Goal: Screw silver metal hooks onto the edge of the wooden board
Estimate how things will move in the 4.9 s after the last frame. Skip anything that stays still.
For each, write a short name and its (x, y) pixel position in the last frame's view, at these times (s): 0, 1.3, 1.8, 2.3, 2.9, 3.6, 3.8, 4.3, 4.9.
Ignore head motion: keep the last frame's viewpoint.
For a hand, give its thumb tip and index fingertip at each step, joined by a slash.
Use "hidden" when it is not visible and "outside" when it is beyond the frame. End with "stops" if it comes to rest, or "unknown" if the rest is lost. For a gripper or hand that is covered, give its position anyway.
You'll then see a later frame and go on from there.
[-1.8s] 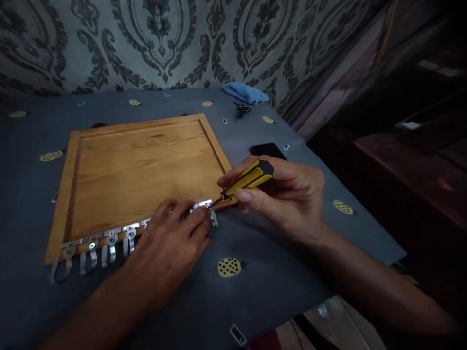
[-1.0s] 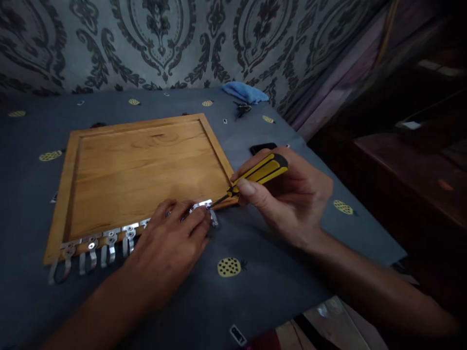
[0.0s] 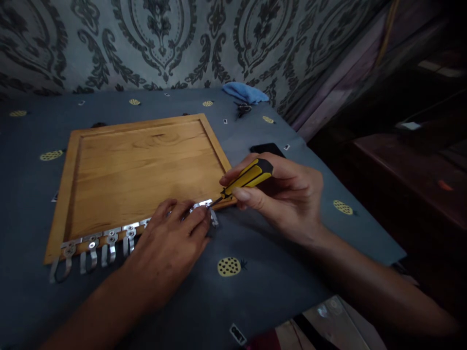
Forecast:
yellow and black screwdriver: (242, 180) (244, 182) (246, 188) (264, 176) (247, 185) (249, 187) (273, 179) (250, 183) (242, 186)
right hand: (223, 189)/(224, 183) (224, 190)/(231, 191) (218, 200)/(242, 196) (250, 180)/(255, 176) (222, 194)/(239, 195) (217, 194)/(253, 202) (255, 180)/(261, 184) (233, 184)/(247, 192) (228, 197)/(218, 189)

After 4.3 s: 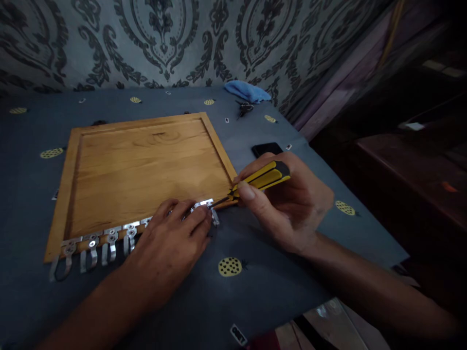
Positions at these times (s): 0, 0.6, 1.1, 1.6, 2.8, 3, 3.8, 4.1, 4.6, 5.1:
yellow and black screwdriver: (252, 183) (245, 186) (247, 188) (250, 189) (250, 184) (247, 183) (280, 171) (258, 176) (251, 185) (248, 187)
right hand: (235, 184)/(250, 192) (230, 197)/(221, 189) (223, 198)/(226, 199) (223, 196)/(233, 196) (228, 189)/(234, 192) (226, 188)/(231, 192) (271, 171)/(254, 168) (246, 180)/(238, 178) (231, 192)/(235, 192) (226, 196)/(226, 194)

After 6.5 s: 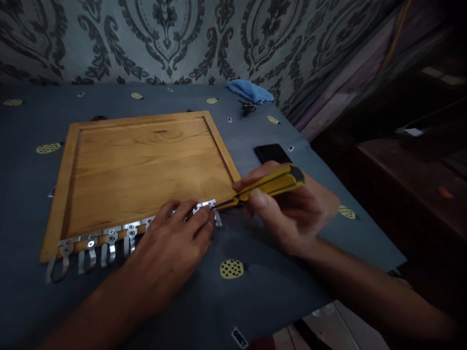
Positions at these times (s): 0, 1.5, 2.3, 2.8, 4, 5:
yellow and black screwdriver: (263, 185) (257, 177) (250, 174) (258, 165) (218, 180) (225, 181)
left hand: (207, 235)/(213, 221) (196, 218)/(198, 204) (194, 233)/(199, 197) (183, 236)/(187, 217) (180, 232)/(179, 194) (164, 240)/(159, 191)
right hand: (244, 193)/(243, 191) (240, 180)/(240, 191) (235, 180)/(233, 179) (244, 165)/(241, 169) (199, 182)/(202, 186) (214, 179)/(211, 179)

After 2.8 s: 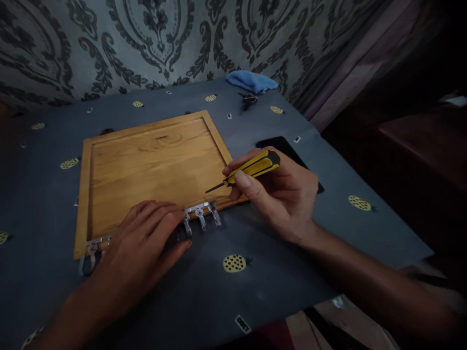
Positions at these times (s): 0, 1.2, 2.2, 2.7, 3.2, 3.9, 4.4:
yellow and black screwdriver: (244, 171) (210, 187) (213, 188) (210, 193) (207, 195) (183, 179) (157, 202)
left hand: (186, 236)/(189, 218) (185, 231)/(181, 198) (172, 239)/(163, 196) (179, 239)/(171, 202) (189, 232)/(186, 196) (189, 230)/(184, 201) (191, 229)/(182, 217)
right hand: (230, 172)/(230, 175) (192, 189)/(197, 191) (202, 187)/(203, 186) (197, 194)/(200, 194) (194, 201)/(191, 197) (159, 176)/(162, 183) unknown

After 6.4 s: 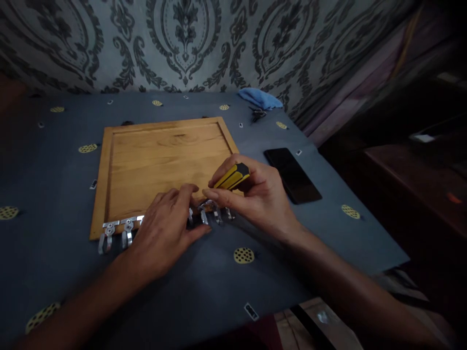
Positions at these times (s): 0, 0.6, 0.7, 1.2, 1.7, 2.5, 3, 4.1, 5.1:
yellow and black screwdriver: (228, 181) (225, 179) (226, 179) (225, 186) (253, 175) (247, 177) (246, 182) stops
left hand: (201, 223)/(200, 199) (202, 223)/(200, 199) (202, 224)/(200, 196) (203, 223)/(200, 198) (211, 224)/(210, 193) (215, 220)/(215, 192) (215, 219)/(216, 191) (216, 219)/(215, 194) (203, 224)/(206, 191)
right hand: (197, 193)/(218, 189) (205, 192)/(208, 184) (210, 192)/(201, 176) (204, 196)/(213, 197) (236, 173)/(237, 177) (229, 180)/(234, 183) (221, 190)/(235, 188) (225, 185)/(238, 187) (230, 182)/(234, 187)

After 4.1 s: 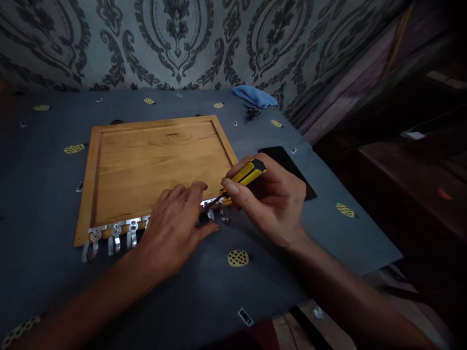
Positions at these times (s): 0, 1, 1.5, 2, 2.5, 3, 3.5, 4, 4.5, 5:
yellow and black screwdriver: (239, 180) (235, 182) (232, 185) (226, 185) (213, 177) (201, 176) (206, 181) (198, 179) (185, 176) (195, 173)
left hand: (209, 221)/(207, 194) (196, 226)/(198, 191) (195, 225)/(197, 192) (204, 209)/(197, 177) (225, 184)/(242, 179) (218, 176)/(221, 163) (216, 184)/(228, 165) (210, 187)/(224, 167) (211, 181)/(200, 155) (209, 176)/(217, 141)
right hand: (214, 186)/(229, 188) (220, 183)/(225, 188) (218, 186)/(221, 188) (206, 190)/(212, 190) (195, 214)/(195, 174) (196, 232)/(181, 193) (199, 234)/(183, 177) (202, 233)/(184, 183) stops

